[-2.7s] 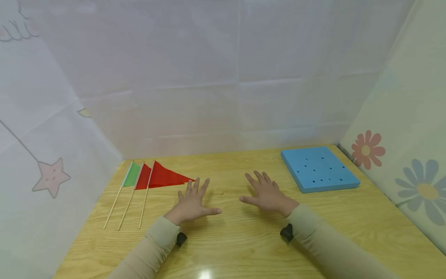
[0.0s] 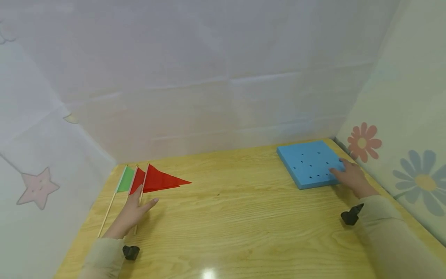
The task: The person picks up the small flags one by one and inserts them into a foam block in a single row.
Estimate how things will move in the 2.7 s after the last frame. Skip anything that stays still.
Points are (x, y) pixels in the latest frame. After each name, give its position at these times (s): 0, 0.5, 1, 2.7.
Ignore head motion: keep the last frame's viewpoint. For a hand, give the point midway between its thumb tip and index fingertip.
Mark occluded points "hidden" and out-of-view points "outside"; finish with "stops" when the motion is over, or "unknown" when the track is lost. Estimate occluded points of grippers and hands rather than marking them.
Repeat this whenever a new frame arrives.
left hand: (154, 193) (148, 196) (145, 201) unknown
right hand: (344, 163) (356, 166) (356, 167) unknown

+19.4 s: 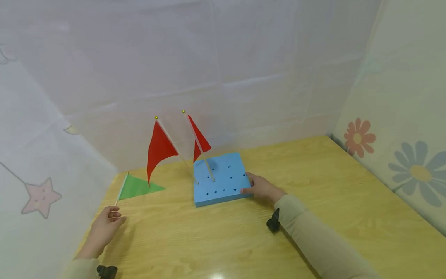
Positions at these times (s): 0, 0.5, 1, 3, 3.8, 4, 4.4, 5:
green triangular flag: (132, 188) (132, 188) (132, 188) (122, 181) (123, 159) (130, 155) (143, 149) (171, 139)
left hand: (125, 213) (108, 217) (105, 217) (118, 214) (137, 196) (142, 191) (155, 185) (179, 175)

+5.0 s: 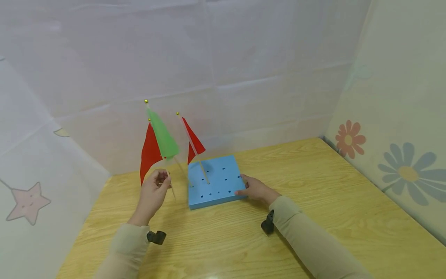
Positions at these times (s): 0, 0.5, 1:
green triangular flag: (164, 141) (182, 134) hidden
left hand: (174, 177) (188, 170) unknown

